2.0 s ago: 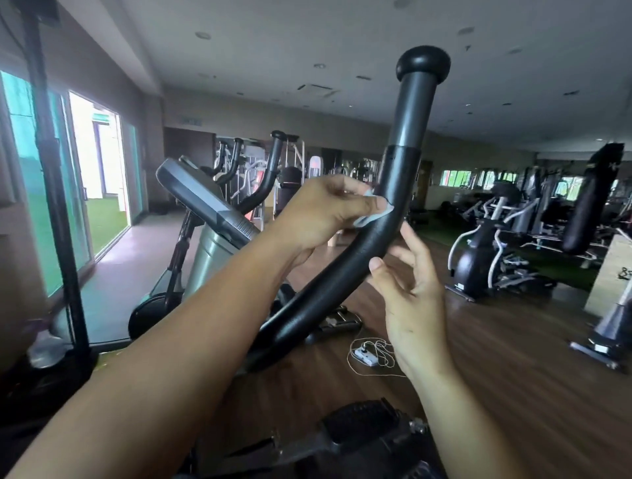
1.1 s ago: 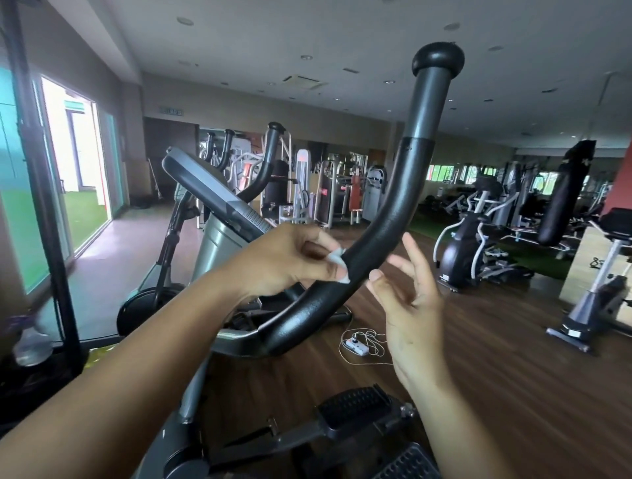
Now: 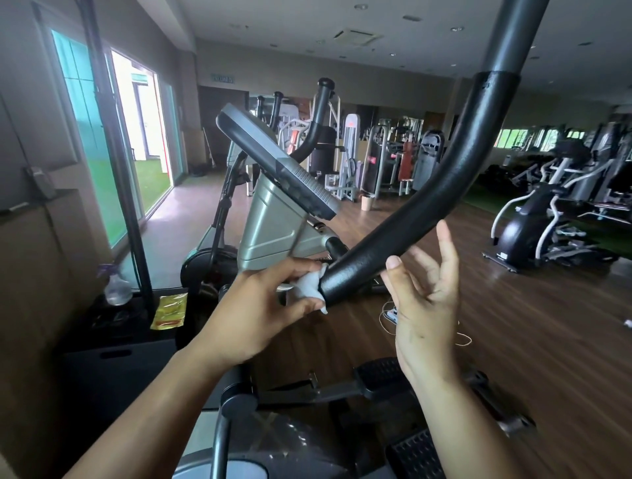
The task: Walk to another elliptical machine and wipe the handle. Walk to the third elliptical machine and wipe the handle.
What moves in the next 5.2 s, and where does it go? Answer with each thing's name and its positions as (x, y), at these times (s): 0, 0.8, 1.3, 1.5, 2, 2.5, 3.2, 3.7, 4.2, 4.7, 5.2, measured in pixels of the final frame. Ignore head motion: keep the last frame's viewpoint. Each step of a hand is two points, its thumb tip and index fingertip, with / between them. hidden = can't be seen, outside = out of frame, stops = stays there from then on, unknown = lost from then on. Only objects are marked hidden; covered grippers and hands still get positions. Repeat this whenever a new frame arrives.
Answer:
small white cleaning wipe: (309, 286) (297, 288) (397, 317) (452, 328) (525, 341) (558, 341) (608, 336) outside outside (613, 276) (586, 258)
left hand: (316, 303)/(319, 267) (310, 303)/(306, 271) (407, 329)/(400, 296) (460, 340)/(455, 308) (531, 347)/(532, 342) (558, 346)/(563, 349) (612, 337)/(612, 336) outside outside (616, 278)/(615, 276) (587, 257)/(586, 256)
right hand: (391, 263)/(438, 225) (406, 277)/(428, 249) (431, 319)/(431, 315) (468, 337)/(471, 335) (574, 365)/(578, 364) (613, 368)/(617, 373) outside outside outside outside (612, 261)/(613, 265)

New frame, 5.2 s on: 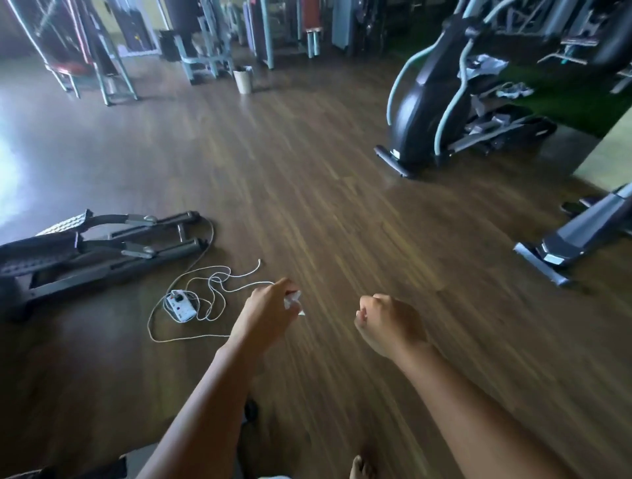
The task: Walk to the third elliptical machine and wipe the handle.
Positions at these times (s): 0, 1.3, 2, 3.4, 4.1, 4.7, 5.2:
small white cleaning wipe: (293, 301) (190, 115) (140, 80) (2, 35) outside outside outside
left hand: (296, 299)/(299, 290) (193, 116)/(192, 112) (140, 77)/(136, 74) (4, 34)/outside outside outside outside
right hand: (359, 301)/(365, 306) (223, 103)/(229, 107) (160, 64)/(166, 67) (8, 27)/(12, 30) outside outside outside

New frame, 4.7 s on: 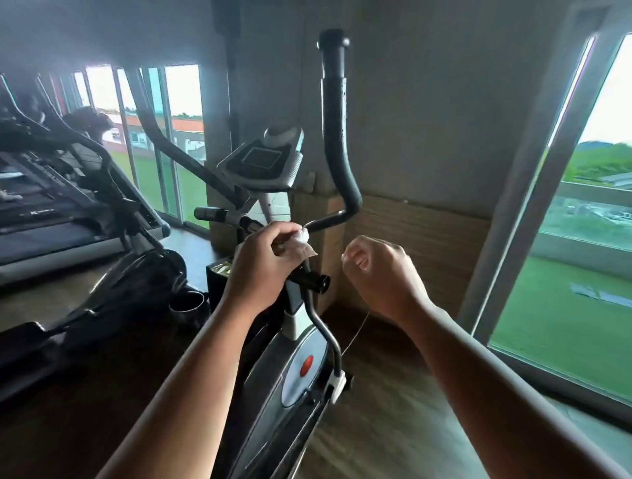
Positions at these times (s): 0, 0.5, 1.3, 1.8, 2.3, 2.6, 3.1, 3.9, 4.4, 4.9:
small white cleaning wipe: (299, 242) (311, 145) (332, 115) (329, 101) (332, 132) (328, 136) (340, 176) (352, 202) (355, 220) (381, 205)
left hand: (309, 243)/(302, 228) (318, 147)/(309, 127) (340, 111)/(322, 97) (341, 102)/(328, 93) (342, 124)/(326, 114) (340, 141)/(324, 130) (351, 176)/(333, 173) (358, 200)/(347, 199) (359, 222)/(352, 219) (380, 209)/(379, 202)
right hand: (345, 256)/(347, 260) (350, 168)/(348, 164) (349, 150)/(349, 132) (352, 152)/(347, 135) (351, 157)/(347, 147) (356, 168)/(354, 160) (365, 185)/(356, 181) (363, 200)/(366, 190) (371, 203)/(372, 198) (388, 207)/(376, 202)

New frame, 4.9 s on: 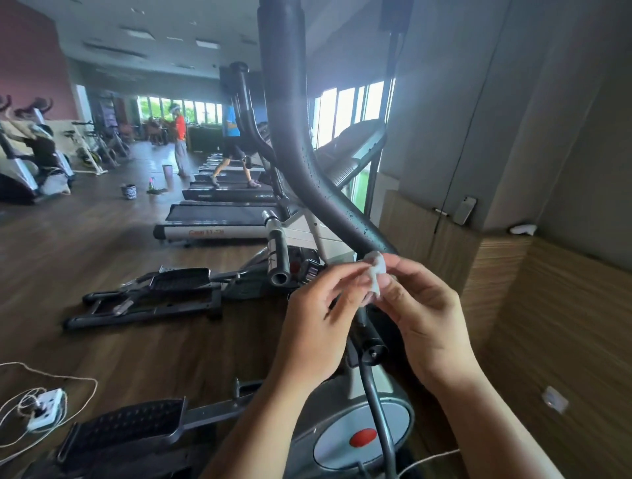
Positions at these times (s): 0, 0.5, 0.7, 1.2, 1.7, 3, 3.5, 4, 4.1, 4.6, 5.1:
small white cleaning wipe: (374, 272) (368, 208) (351, 161) (292, 54) (282, 18) (380, 251) (389, 259) (345, 210) (330, 197) (304, 133) (290, 101)
left hand: (365, 280)/(374, 265) (294, 191)/(300, 176) (268, 144)/(264, 115) (265, 114)/(259, 56) (266, 117)/(260, 59) (320, 201)/(274, 148) (315, 206)/(276, 155) (297, 187)/(274, 137) (289, 180)/(273, 131) (289, 134)/(273, 81) (303, 145)/(297, 93)
right hand: (382, 282)/(373, 262) (369, 212)/(381, 196) (350, 167)/(362, 150) (295, 53)/(308, 40) outside/(300, 5) (376, 259)/(389, 235) (385, 266)/(394, 243) (339, 211)/(341, 185) (327, 199)/(326, 174) (304, 113)/(293, 117) (298, 94)/(286, 90)

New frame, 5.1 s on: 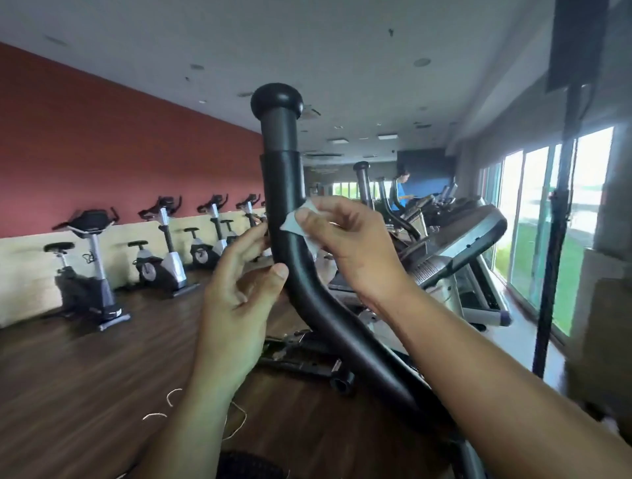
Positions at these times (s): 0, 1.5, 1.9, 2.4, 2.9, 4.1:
small white cleaning wipe: (301, 221) (294, 166) (299, 200) (326, 295) (408, 373) outside
left hand: (290, 267)/(272, 225) (307, 319)/(293, 283) (313, 322)/(295, 281) (347, 369)/(318, 320) (354, 375)/(315, 322) outside
right hand: (303, 216)/(303, 211) (287, 170)/(296, 159) (302, 188)/(300, 195) (325, 297)/(328, 290) (405, 382)/(408, 370) outside

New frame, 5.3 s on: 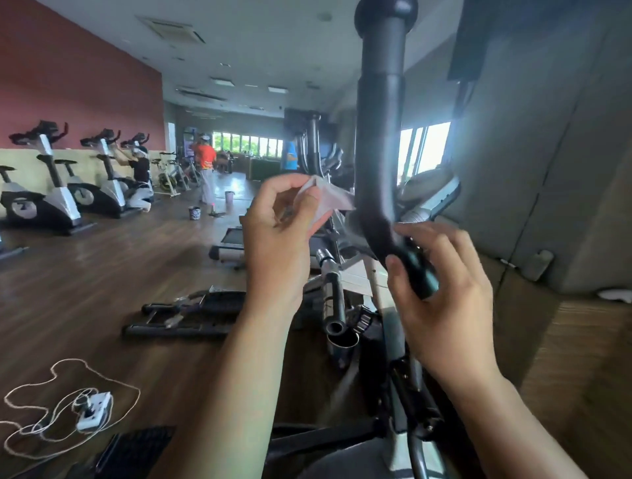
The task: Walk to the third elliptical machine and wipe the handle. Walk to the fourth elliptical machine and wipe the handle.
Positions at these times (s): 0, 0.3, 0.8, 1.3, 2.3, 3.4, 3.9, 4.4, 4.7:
small white cleaning wipe: (324, 198) (340, 193) (347, 138) (347, 192) (400, 302) (374, 317) (258, 345) (18, 420) outside
left hand: (316, 190)/(316, 182) (344, 190)/(349, 181) (352, 139)/(352, 126) (353, 202)/(350, 188) (410, 306)/(407, 289) (376, 327)/(374, 312) (260, 359)/(262, 346) (9, 429)/(17, 414) outside
right hand: (397, 259)/(401, 229) (396, 251)/(402, 218) (392, 252)/(384, 214) (394, 253)/(385, 218) (403, 298)/(408, 255) (403, 310)/(412, 275) (299, 382)/(298, 369) (44, 448)/(44, 456) outside

